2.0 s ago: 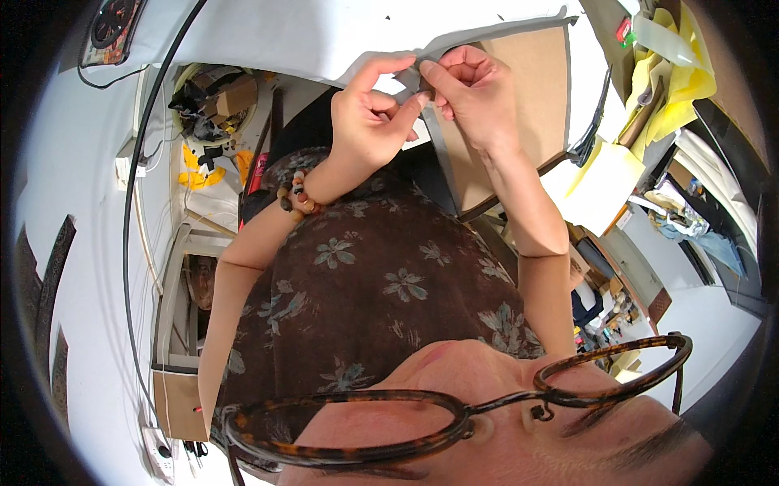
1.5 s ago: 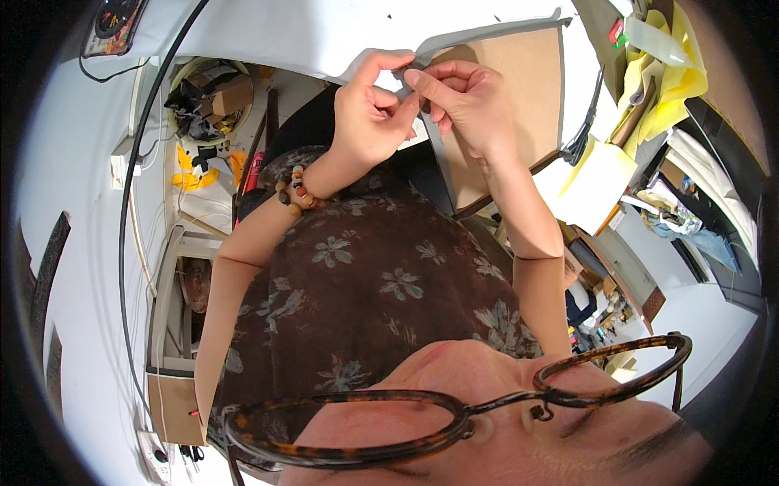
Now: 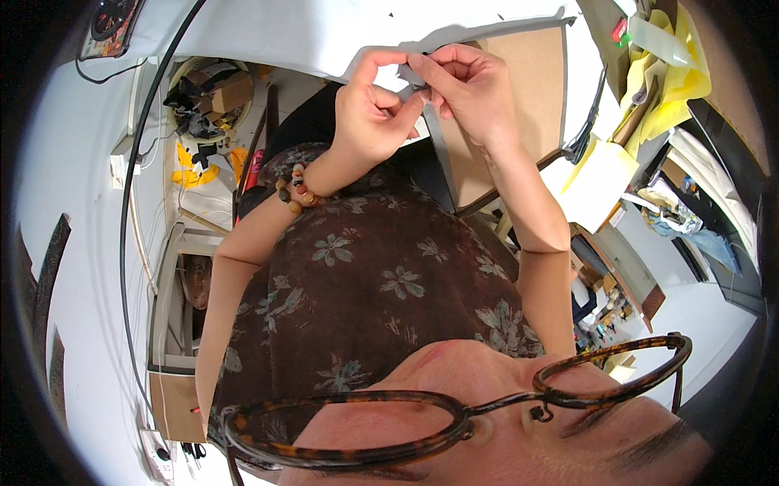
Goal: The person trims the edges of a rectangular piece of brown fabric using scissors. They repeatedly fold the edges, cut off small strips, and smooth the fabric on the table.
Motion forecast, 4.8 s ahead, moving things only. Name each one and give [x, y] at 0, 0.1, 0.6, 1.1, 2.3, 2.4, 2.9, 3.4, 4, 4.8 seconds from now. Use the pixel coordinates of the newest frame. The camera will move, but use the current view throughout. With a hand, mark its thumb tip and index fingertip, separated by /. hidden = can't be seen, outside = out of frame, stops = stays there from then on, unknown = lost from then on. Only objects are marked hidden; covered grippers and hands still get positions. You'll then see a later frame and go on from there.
brown panel with gray fabric edging: [514, 112] [517, 113] [517, 113] [517, 113] [518, 112] [518, 112] [515, 112] [502, 110] [476, 102] [469, 99]
black tailor's scissors: [588, 124] [588, 124] [588, 124] [588, 124] [588, 124] [588, 124] [588, 124] [588, 124] [588, 124] [605, 132]
left hand: [422, 97]/[406, 60] [422, 97]/[407, 59] [421, 97]/[406, 59] [421, 98]/[405, 63] [417, 99]/[404, 60] [418, 99]/[405, 60] [421, 98]/[403, 59] [415, 97]/[402, 65] [395, 86]/[404, 69] [384, 62]/[389, 56]
right hand: [414, 59]/[418, 75] [416, 63]/[421, 76] [419, 64]/[424, 79] [407, 68]/[416, 79] [419, 70]/[423, 82] [419, 68]/[425, 80] [416, 74]/[428, 92] [411, 72]/[431, 98] [588, 159]/[579, 160] [582, 148]/[602, 141]

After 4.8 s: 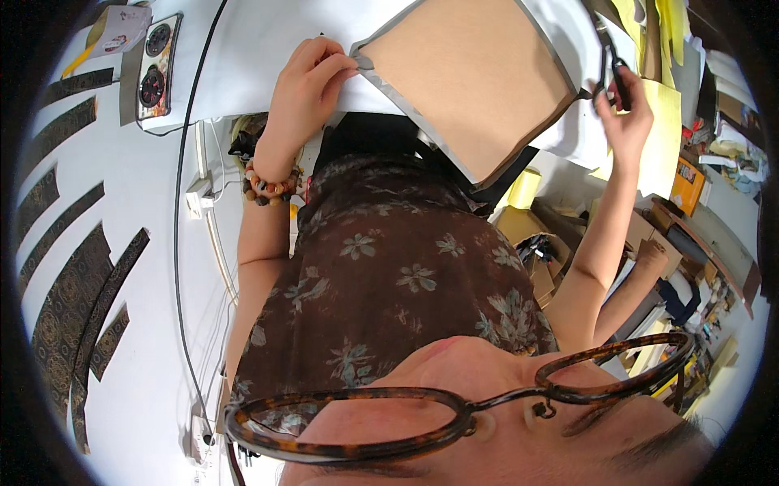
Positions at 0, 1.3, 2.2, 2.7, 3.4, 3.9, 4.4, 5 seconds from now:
brown panel with gray fabric edging: [469, 80] [473, 72] [477, 73] [477, 73] [464, 68] [443, 64] [442, 62] [437, 67]
black tailor's scissors: [609, 56] [461, 81] [512, 69] [599, 80] [592, 87] stops
left hand: [349, 70]/[348, 64] [361, 53]/[358, 50] [325, 37]/[320, 41] [287, 160]/[280, 151] [369, 85]/[361, 71] [360, 94]/[352, 76] [358, 100]/[349, 87] [361, 106]/[351, 87]
right hand: [595, 85]/[615, 71] [490, 124]/[493, 91] [527, 114]/[538, 91] [602, 114]/[613, 103] [368, 75]/[375, 67] [364, 78]/[369, 79] [362, 91]/[368, 82] [360, 91]/[370, 91]

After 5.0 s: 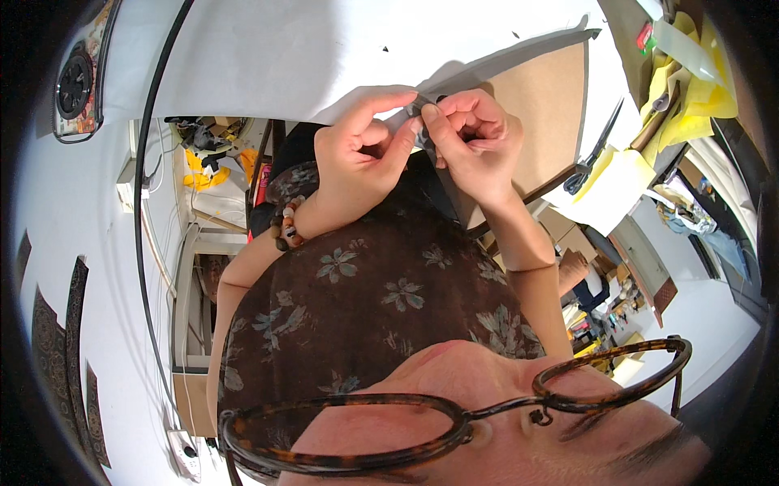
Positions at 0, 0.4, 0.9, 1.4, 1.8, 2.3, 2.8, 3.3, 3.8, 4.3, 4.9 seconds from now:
brown panel with gray fabric edging: [525, 129] [531, 132] [526, 133] [526, 134] [530, 130] [535, 133] [538, 133] [538, 134] [546, 134] [553, 159] [539, 155]
black tailor's scissors: [596, 152] [596, 152] [596, 152] [596, 152] [596, 152] [596, 152] [596, 152] [596, 152] [596, 152] [596, 152] [627, 162]
left hand: [413, 126]/[409, 99] [414, 124]/[413, 100] [411, 125]/[410, 98] [409, 129]/[408, 101] [412, 124]/[418, 96] [414, 116]/[422, 92] [418, 127]/[433, 96] [422, 129]/[440, 95] [435, 136]/[456, 97] [454, 112]/[485, 90] [477, 97]/[470, 89]
right hand: [423, 112]/[434, 115] [427, 117]/[436, 112] [421, 110]/[428, 111] [424, 111]/[436, 121] [434, 103]/[440, 111] [437, 96]/[445, 103] [447, 89]/[450, 100] [446, 88]/[454, 96] [480, 87]/[497, 79] [607, 163]/[614, 158] [595, 179]/[607, 177]

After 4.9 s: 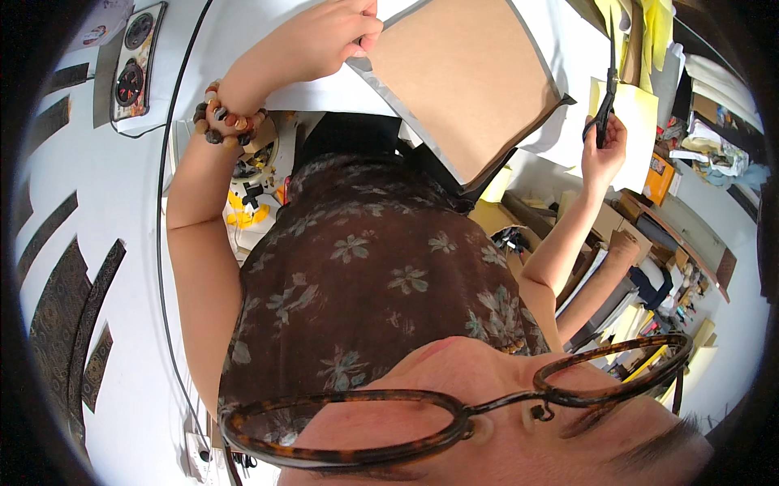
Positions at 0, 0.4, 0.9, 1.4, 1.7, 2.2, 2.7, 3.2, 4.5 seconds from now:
brown panel with gray fabric edging: [463, 79] [460, 80] [460, 79] [458, 79] [454, 80] [469, 76] [470, 70] [472, 72] [449, 59]
black tailor's scissors: [611, 87] [479, 86] [463, 72] [460, 70] [466, 76] [578, 64] stops
left hand: [370, 48]/[362, 45] [365, 49]/[358, 46] [362, 48]/[361, 43] [362, 49]/[363, 43] [361, 42]/[352, 41] [354, 50]/[372, 47] [350, 51]/[347, 50] [350, 52]/[353, 48] [355, 69]/[322, 14]
right hand: [589, 121]/[602, 116] [507, 131]/[515, 98] [505, 115]/[503, 79] [504, 110]/[502, 80] [512, 114]/[516, 89] [594, 100]/[601, 88] [369, 61]/[390, 49] [373, 59]/[393, 52] [436, 145]/[439, 121]

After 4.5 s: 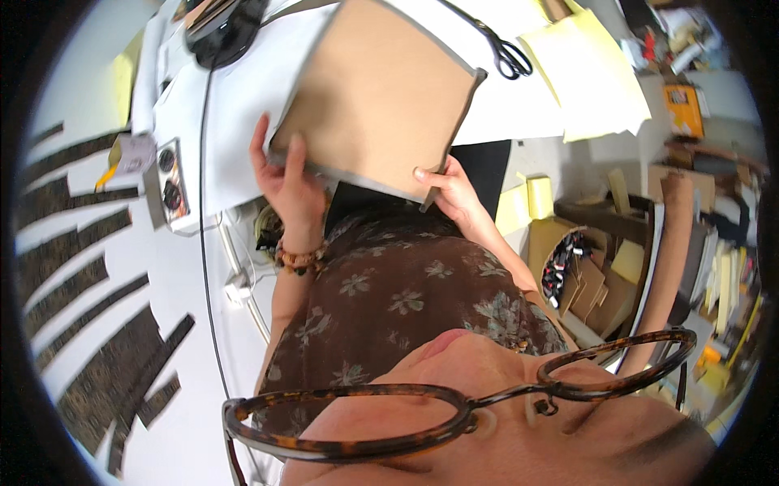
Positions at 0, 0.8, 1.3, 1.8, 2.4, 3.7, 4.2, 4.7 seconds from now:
brown panel with gray fabric edging: [375, 100] [424, 69] [433, 81] [423, 66] [425, 72] [452, 78] [473, 88] [482, 97]
left hand: [299, 139]/[266, 115] [386, 118]/[342, 98] [383, 134]/[361, 116] [375, 132]/[349, 118] [372, 158]/[371, 115] [382, 150]/[381, 118] [404, 134]/[386, 131] [414, 147]/[394, 140]
right hand: [415, 172]/[414, 153] [358, 142]/[370, 126] [383, 144]/[391, 157] [377, 142]/[389, 160] [376, 140]/[381, 149] [400, 131]/[411, 139] [445, 135]/[421, 132] [435, 132]/[436, 136]

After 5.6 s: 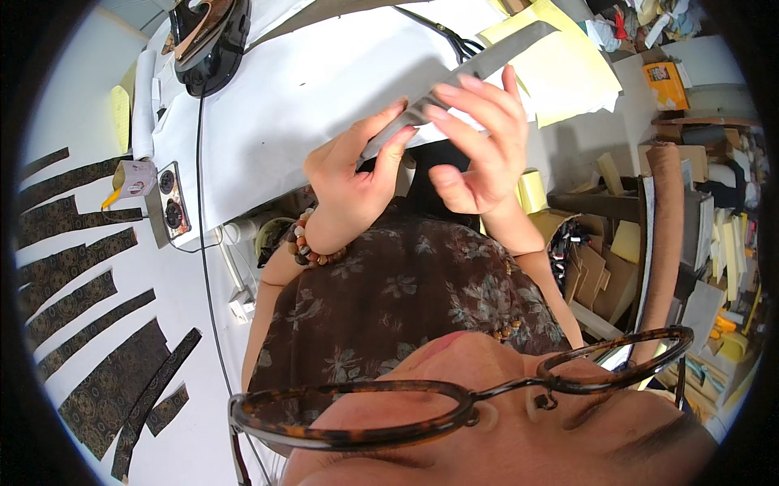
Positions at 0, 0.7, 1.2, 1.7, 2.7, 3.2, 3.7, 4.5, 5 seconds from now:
brown panel with gray fabric edging: [453, 87] [460, 86] [429, 82] [378, 65] [330, 123] [327, 98] [328, 96] [332, 93] [341, 107]
left hand: [405, 129]/[397, 106] [411, 140]/[409, 118] [394, 155]/[401, 102] [280, 146]/[275, 138] [256, 59]/[321, 90] [354, 84]/[347, 95] [371, 123]/[370, 125] [360, 143]/[358, 133] [354, 137]/[349, 129]
right hand: [429, 164]/[430, 108] [380, 203]/[378, 134] [556, 141]/[582, 89] [481, 42]/[533, 12] [359, 59]/[349, 23] [394, 111]/[380, 119] [378, 153]/[393, 143] [380, 147]/[385, 145] [375, 136]/[394, 123]

